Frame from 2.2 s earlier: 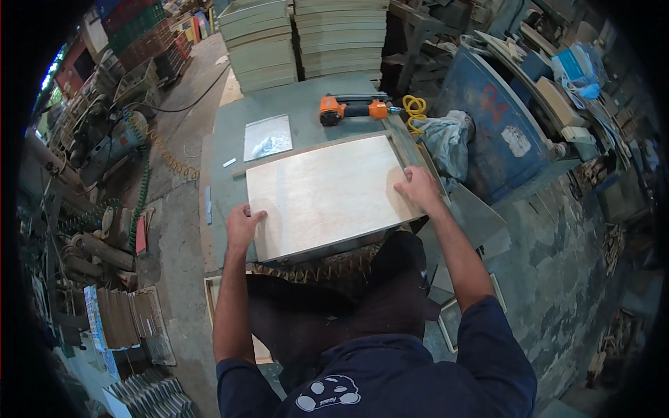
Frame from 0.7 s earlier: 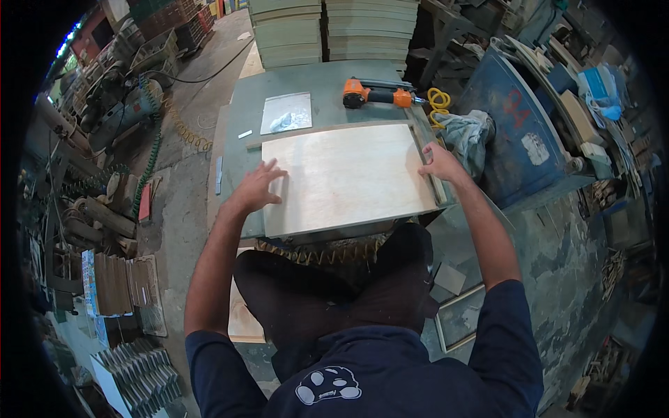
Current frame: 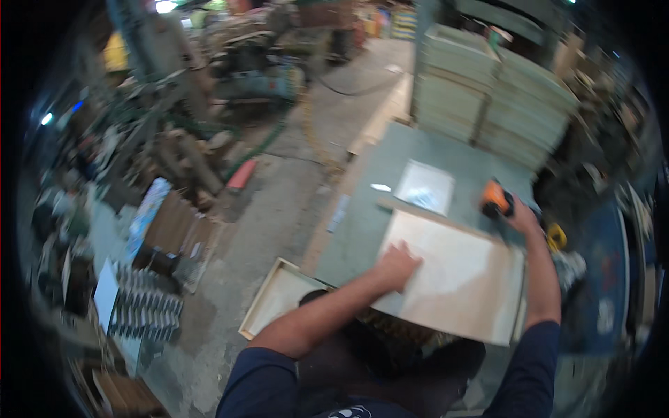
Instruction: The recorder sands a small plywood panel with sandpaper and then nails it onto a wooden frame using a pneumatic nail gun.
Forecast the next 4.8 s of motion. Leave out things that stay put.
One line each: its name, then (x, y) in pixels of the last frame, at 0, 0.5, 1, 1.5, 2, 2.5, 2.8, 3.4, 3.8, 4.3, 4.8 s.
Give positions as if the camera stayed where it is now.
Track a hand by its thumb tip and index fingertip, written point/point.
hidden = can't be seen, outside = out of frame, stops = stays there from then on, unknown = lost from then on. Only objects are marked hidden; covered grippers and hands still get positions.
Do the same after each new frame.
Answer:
orange pneumatic nail gun: (506, 205) (514, 203) (570, 228) (473, 326) (393, 302) (437, 393) (437, 398) (430, 397) stops
left hand: (398, 292)/(424, 259) (399, 288)/(424, 255) (402, 285)/(423, 251) (409, 284)/(415, 249) (416, 278)/(421, 248) (387, 304)/(398, 294) (376, 299)/(390, 289) (372, 297)/(385, 287) (383, 289)/(389, 281) (384, 247)/(386, 236) (379, 242)/(380, 231)
right hand: (507, 218)/(517, 194) (517, 219)/(518, 195) (573, 248)/(570, 224) (485, 324)/(501, 322) (398, 269)/(428, 306) outside/(447, 372) outside/(440, 387) (412, 413)/(432, 387) (427, 405)/(452, 378) (508, 297)/(519, 289) (508, 295)/(516, 292)

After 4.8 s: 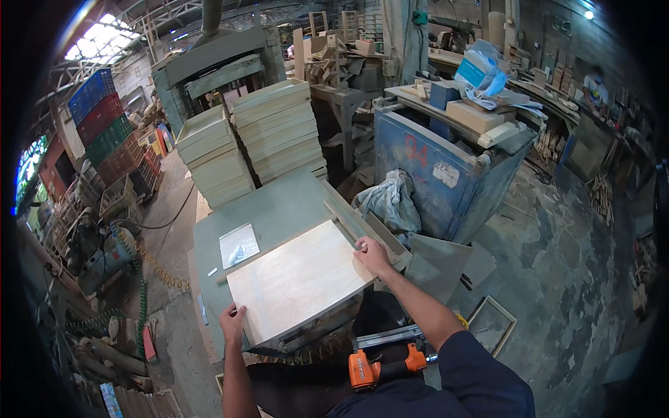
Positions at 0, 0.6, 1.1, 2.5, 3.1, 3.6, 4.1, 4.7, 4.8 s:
plywood panel with wooden frame: (299, 282) (300, 283) (299, 276) (266, 290) (293, 295) (292, 297) (291, 296) (281, 289) (280, 288)
orange pneumatic nail gun: (385, 362) (385, 362) (385, 362) (241, 327) (233, 331) (233, 331) (235, 330) (303, 292) (308, 290)
left hand: (243, 308)/(239, 302) (244, 309)/(238, 303) (252, 300)/(244, 295) (258, 296)/(246, 289) (257, 295)/(250, 289) (256, 297)/(251, 292) (254, 298)/(249, 293) (307, 311)/(306, 305) (318, 316)/(314, 307)
right hand: (354, 253)/(359, 246) (354, 255)/(359, 247) (381, 326)/(366, 291) (232, 312)/(270, 314) (222, 320)/(259, 317) (223, 320)/(258, 317) (226, 320)/(260, 317) (296, 281)/(333, 284) (301, 281)/(337, 285)

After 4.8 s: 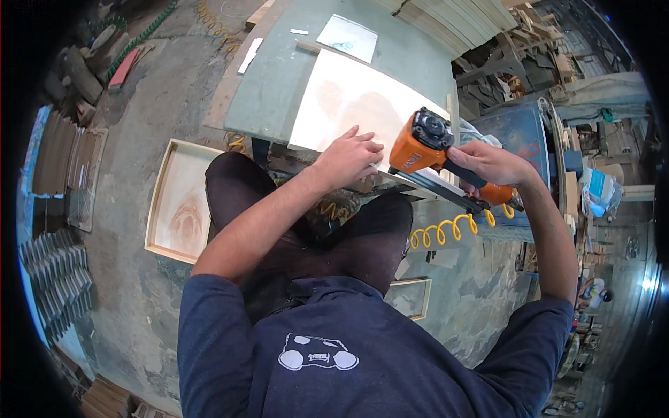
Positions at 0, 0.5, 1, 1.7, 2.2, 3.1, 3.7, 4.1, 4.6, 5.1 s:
plywood panel with wooden frame: (368, 113) (372, 113) (373, 115) (372, 116) (371, 116) (384, 122) (342, 143) (372, 181) (417, 174) (419, 176)
orange pneumatic nail gun: (444, 160) (432, 155) (432, 156) (433, 158) (432, 155) (428, 279) (430, 286) (439, 282) (448, 302) (471, 300)
left hand: (373, 172)/(376, 161) (373, 172)/(379, 156) (373, 172)/(380, 157) (368, 171)/(380, 155) (366, 167)/(376, 155) (371, 190)/(365, 184) (293, 151)/(297, 146) (321, 153)/(329, 157) (378, 154)/(362, 148) (368, 225)/(365, 213)
right hand: (450, 148)/(449, 178) (433, 143)/(430, 165) (433, 147)/(438, 171) (433, 148)/(441, 175) (428, 143)/(442, 171) (423, 305)/(430, 265) (415, 305)/(433, 273) (424, 297)/(443, 269) (436, 307)/(450, 289) (460, 308)/(466, 298)

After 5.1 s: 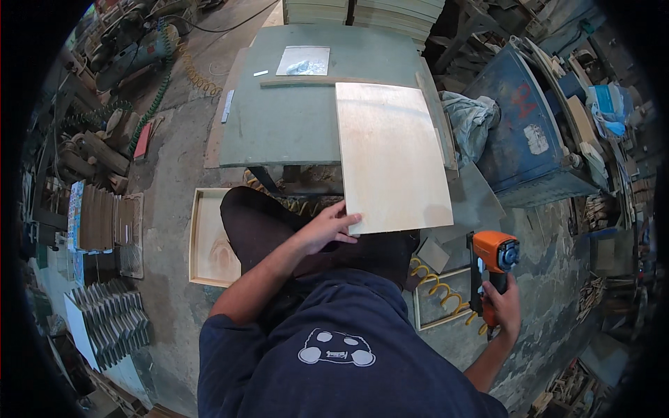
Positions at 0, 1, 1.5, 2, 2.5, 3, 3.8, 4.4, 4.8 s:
plywood panel with wooden frame: (393, 155) (375, 140) (375, 139) (375, 139) (373, 138) (377, 146) (388, 148) stops
orange pneumatic nail gun: (492, 272) (378, 196) (374, 196) (372, 197) (365, 195) (409, 200) (432, 208) stops
left hand: (360, 215)/(361, 207) (354, 199)/(360, 204) (354, 200)/(362, 204) (355, 199)/(362, 204) (353, 196)/(361, 200) (352, 199)/(357, 205) (387, 217)/(394, 223) unknown
right hand: (484, 284)/(492, 271) (371, 197)/(395, 208) (368, 196)/(393, 206) (361, 199)/(390, 206) (352, 200)/(389, 206) (406, 200)/(433, 214) (433, 209)/(451, 222) stops

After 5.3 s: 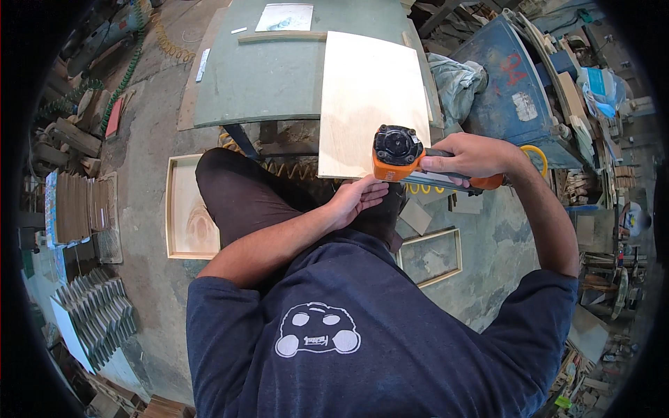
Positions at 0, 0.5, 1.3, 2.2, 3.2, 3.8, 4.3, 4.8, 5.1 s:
plywood panel with wooden frame: (374, 103) (374, 103) (362, 111) (346, 77) (340, 75) (330, 78) stops
orange pneumatic nail gun: (419, 163) (417, 162) (461, 149) (479, 147) (286, 69) (271, 68) stops
left hand: (373, 173)/(383, 180) (373, 173)/(383, 180) (350, 179)/(358, 175) (274, 66)/(269, 66) (280, 90)/(274, 73) (280, 87)/(278, 79) stops
right hand: (421, 164)/(441, 177) (417, 168)/(440, 177) (467, 151)/(466, 166) (483, 150)/(478, 159) (274, 54)/(313, 77) (254, 55)/(297, 73) (257, 59)/(297, 71) (254, 65)/(296, 71) (257, 68)/(301, 73)

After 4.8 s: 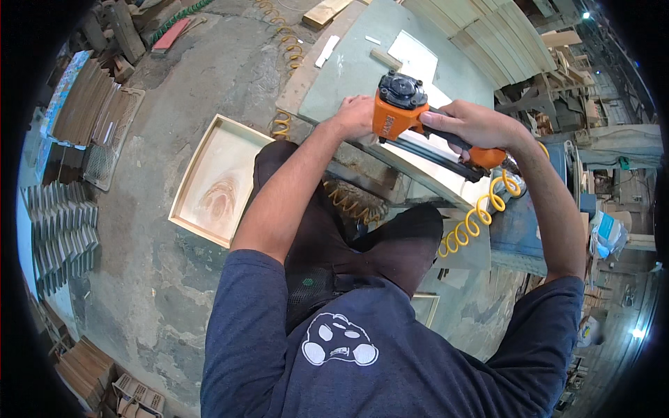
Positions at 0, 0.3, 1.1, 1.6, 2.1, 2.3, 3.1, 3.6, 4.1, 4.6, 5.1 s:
plywood panel with wooden frame: (431, 144) (428, 142) (441, 135) (442, 137) (441, 138) (442, 137) (438, 140) (442, 141) (446, 144) (450, 147) (438, 142)
orange pneumatic nail gun: (424, 127) (426, 128) (490, 183) (486, 184) (485, 184) (485, 183) (484, 182) (490, 185) (489, 268) (460, 297) (454, 303)
left hand: (386, 125)/(384, 112) (388, 125)/(385, 110) (425, 187)/(439, 174) (427, 181)/(436, 174) (425, 179)/(435, 174) (423, 179)/(437, 172) (426, 178)/(440, 172) (425, 178)/(437, 170) (427, 183)/(447, 176) (425, 188)/(424, 182) (450, 187)/(446, 192)
right hand: (424, 116)/(436, 138) (426, 123)/(441, 144) (494, 180)/(488, 194) (491, 183)/(493, 198) (489, 183)/(492, 196) (489, 182)/(492, 195) (487, 182)/(492, 193) (495, 185)/(500, 198) (490, 292)/(490, 274) (457, 307)/(455, 307) (453, 308)/(449, 308)

